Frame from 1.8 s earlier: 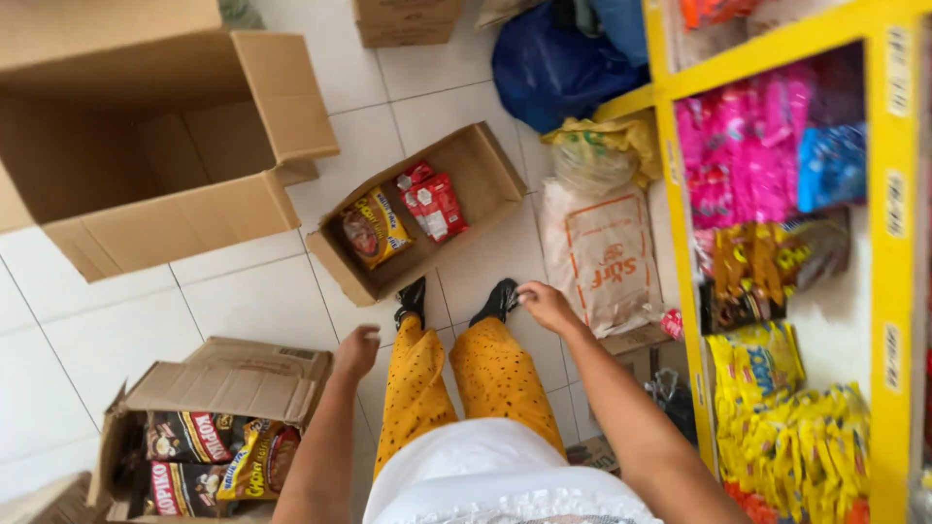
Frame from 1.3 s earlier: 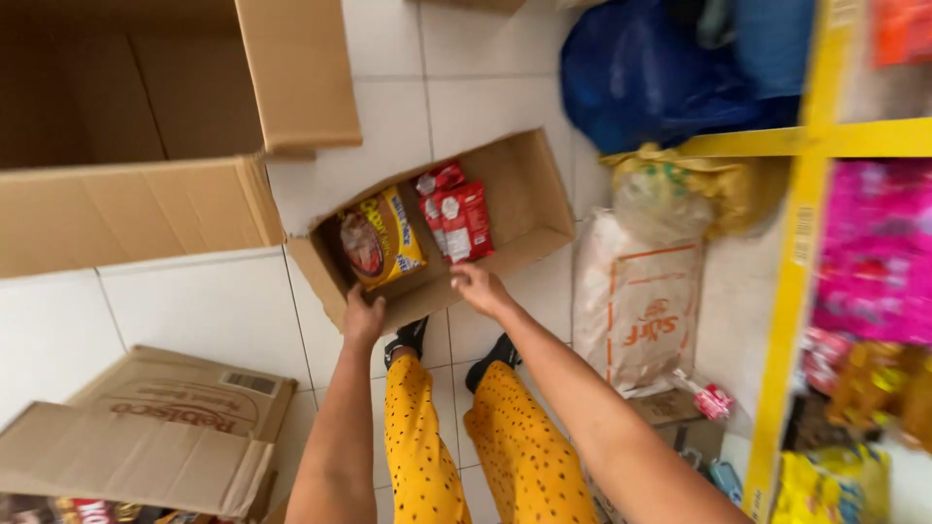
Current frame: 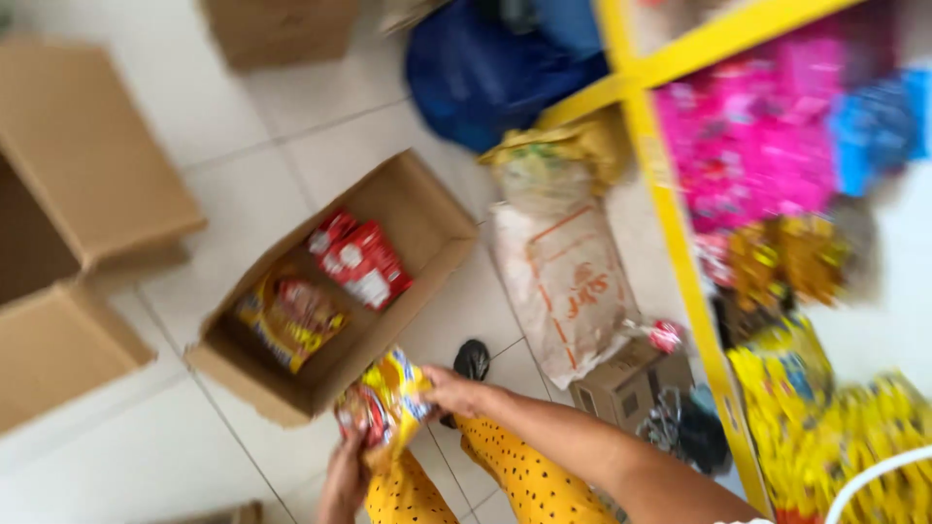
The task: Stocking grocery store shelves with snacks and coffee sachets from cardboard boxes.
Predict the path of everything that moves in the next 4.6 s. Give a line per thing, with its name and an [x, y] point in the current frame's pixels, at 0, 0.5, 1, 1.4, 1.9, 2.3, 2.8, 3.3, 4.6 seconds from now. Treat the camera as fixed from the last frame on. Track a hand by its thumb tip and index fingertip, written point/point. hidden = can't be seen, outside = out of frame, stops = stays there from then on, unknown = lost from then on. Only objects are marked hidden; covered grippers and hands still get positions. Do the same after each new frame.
yellow-brown Chooey toffee bag: [383, 408] [456, 470] [704, 482] outside [845, 446] [867, 318] [826, 247] [830, 251] hidden
left hand: [363, 425]/[371, 417] [357, 434]/[369, 409] [624, 482]/[625, 424] outside/[836, 464] [804, 409]/[790, 382] [862, 321]/[859, 296] [831, 240]/[815, 240] [817, 253]/[801, 258] [308, 331]/[270, 337]
right hand: [412, 393]/[409, 377] [540, 475]/[509, 439] [766, 456]/[754, 418] outside/[924, 474] [878, 481]/[829, 408] [829, 336]/[840, 319] [837, 234]/[843, 228] [857, 241]/[857, 230] [361, 309]/[363, 291]

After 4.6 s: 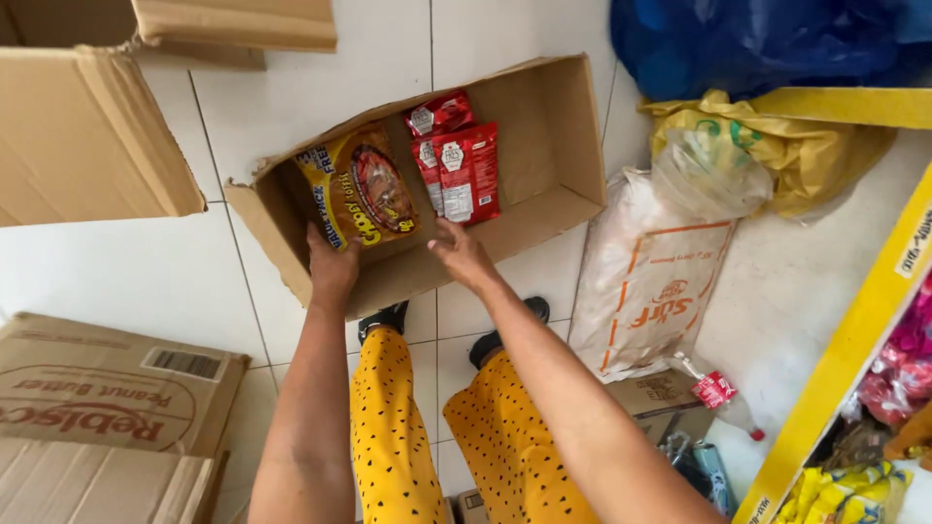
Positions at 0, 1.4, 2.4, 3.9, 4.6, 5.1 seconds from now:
yellow-brown Chooey toffee bag: [358, 189] [418, 264] [663, 429] outside outside hidden
left hand: [356, 236]/[308, 222] [370, 257]/[369, 242] [639, 391]/[651, 361] outside outside [494, 415]/[496, 396]
right hand: [429, 243]/[438, 218] [465, 295]/[464, 273] [769, 510]/[740, 438] outside outside [612, 417]/[606, 405]

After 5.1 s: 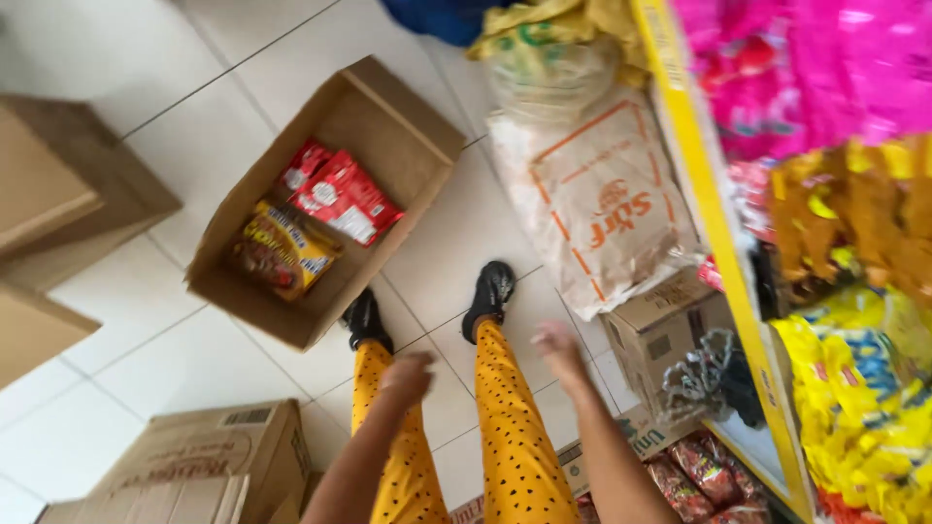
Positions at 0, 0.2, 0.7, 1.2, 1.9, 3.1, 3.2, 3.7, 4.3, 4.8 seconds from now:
yellow-brown Chooey toffee bag: [284, 250] [284, 250] [284, 250] [283, 242] [302, 238] [435, 320] [460, 322] [725, 311] [849, 253] [828, 233]
left hand: [429, 373]/[431, 357] [323, 381]/[322, 371] [299, 323]/[298, 313] [254, 255]/[238, 252] [272, 250]/[266, 240] [393, 326]/[395, 289] [413, 324]/[417, 283] [647, 333]/[661, 289] outside outside
right hand: [541, 338]/[541, 329] [449, 340]/[448, 331] [351, 257]/[350, 250] [344, 267]/[348, 260] [331, 248]/[337, 245] [491, 349]/[499, 287] [530, 362]/[540, 294] [834, 375]/[839, 326] outside outside

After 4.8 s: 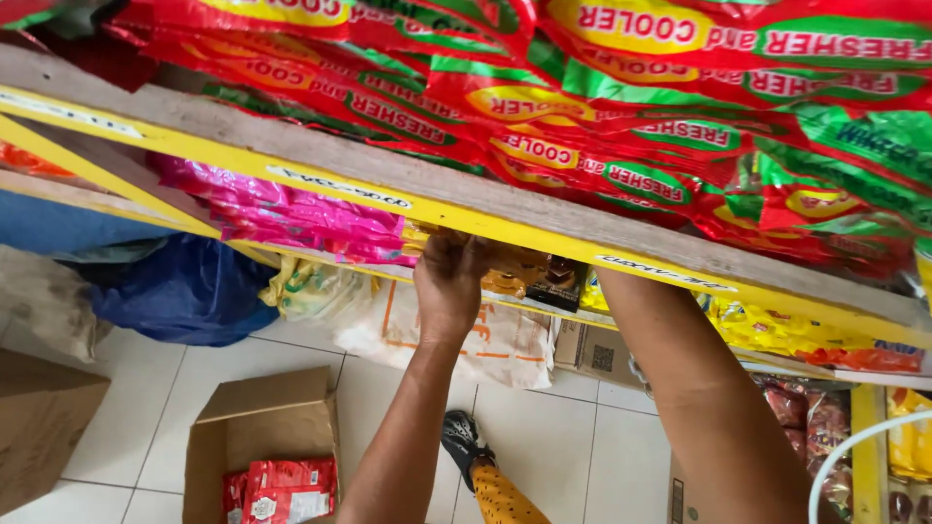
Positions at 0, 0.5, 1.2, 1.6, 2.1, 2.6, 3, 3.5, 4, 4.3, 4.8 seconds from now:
yellow-brown Chooey toffee bag: [488, 258] [484, 242] hidden hidden hidden hidden hidden hidden [462, 230] stops
left hand: [477, 239]/[474, 241] [473, 255]/[475, 253] outside outside outside outside outside outside outside outside outside
right hand: [652, 193]/[655, 179] [672, 180]/[680, 166] outside outside/[338, 521] outside/[332, 514] [316, 521]/[326, 509] outside outside outside outside outside

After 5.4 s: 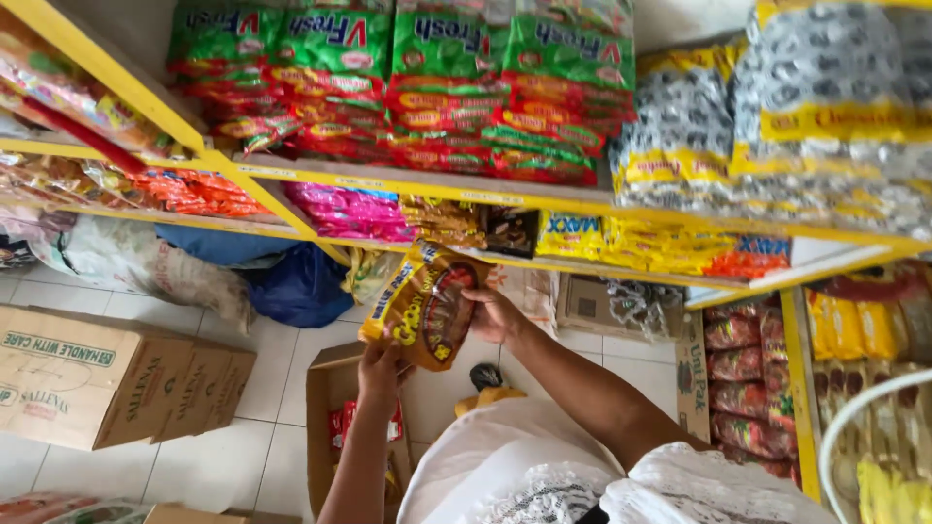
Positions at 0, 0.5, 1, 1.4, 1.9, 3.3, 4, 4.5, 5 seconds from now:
yellow-brown Chooey toffee bag: [425, 304] [440, 223] [433, 205] [426, 209] [433, 187] stops
yellow-brown Chooey toffee bag: [360, 475] [360, 475] [360, 475] [360, 475] [360, 475] [365, 458] [357, 463] [402, 416] [430, 325]
left hand: [395, 342]/[393, 328] [426, 241]/[425, 233] [419, 197]/[422, 196] [440, 195]/[442, 199] [464, 361]/[462, 356] [360, 467]/[358, 469] [360, 492]/[358, 489] [405, 454]/[403, 441] [419, 369]/[415, 357]
right hand: [464, 288]/[447, 282] [479, 198]/[474, 189] [481, 138]/[478, 136] [480, 160]/[476, 162] [520, 301]/[521, 301] [390, 442]/[392, 439] [378, 449]/[379, 430] [410, 388]/[415, 373] [469, 310]/[466, 293]

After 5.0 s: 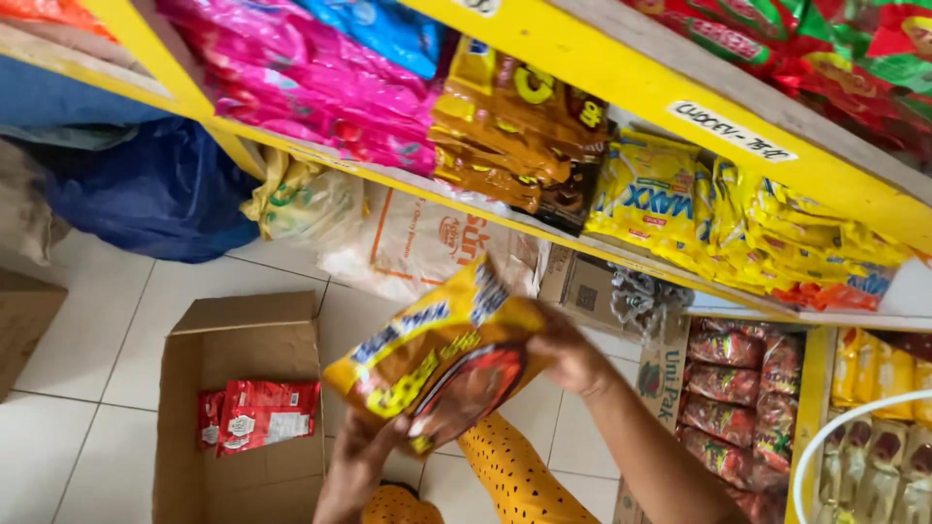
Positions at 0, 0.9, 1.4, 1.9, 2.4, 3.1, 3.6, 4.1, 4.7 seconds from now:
yellow-brown Chooey toffee bag: [440, 358] [500, 120] [503, 101] [546, 68] hidden hidden hidden hidden hidden
red Fres candy bag: [268, 415] [268, 415] [268, 415] [268, 415] [268, 415] [268, 415] [265, 399] [234, 462] [224, 501]
left hand: [399, 420]/[391, 394] [534, 121]/[515, 103] [557, 103]/[547, 97] [530, 211]/[512, 196] [383, 480]/[376, 470] [283, 446]/[267, 449] [280, 415]/[258, 430] [254, 444]/[245, 455] outside/[210, 510]
right hand: [525, 350]/[504, 305] [656, 107]/[656, 79] unknown

